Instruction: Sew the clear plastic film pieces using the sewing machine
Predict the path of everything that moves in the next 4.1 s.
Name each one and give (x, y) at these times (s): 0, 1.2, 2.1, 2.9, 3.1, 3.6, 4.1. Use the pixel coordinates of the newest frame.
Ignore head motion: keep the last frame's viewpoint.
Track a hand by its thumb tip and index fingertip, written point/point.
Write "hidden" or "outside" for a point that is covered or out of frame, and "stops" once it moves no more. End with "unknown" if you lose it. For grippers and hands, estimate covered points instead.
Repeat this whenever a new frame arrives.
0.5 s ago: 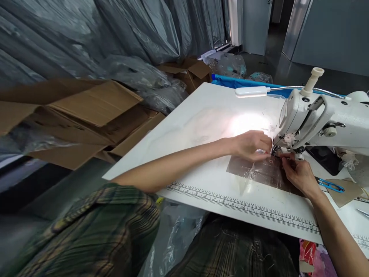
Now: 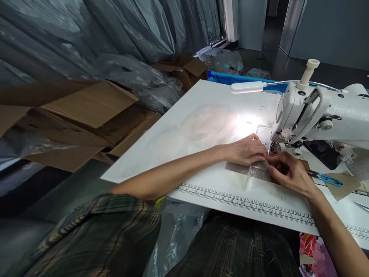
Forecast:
left hand: (265, 160)/(264, 163) (259, 168)/(257, 170) (262, 168)/(261, 170) (261, 166)/(261, 168) (261, 167)/(260, 168) (262, 176)/(260, 161) (260, 175)/(259, 159)
right hand: (270, 166)/(269, 162) (275, 164)/(265, 158) (277, 161)/(268, 152) (277, 167)/(266, 160) (278, 168)/(265, 161) (274, 173)/(262, 168) (274, 172)/(262, 168)

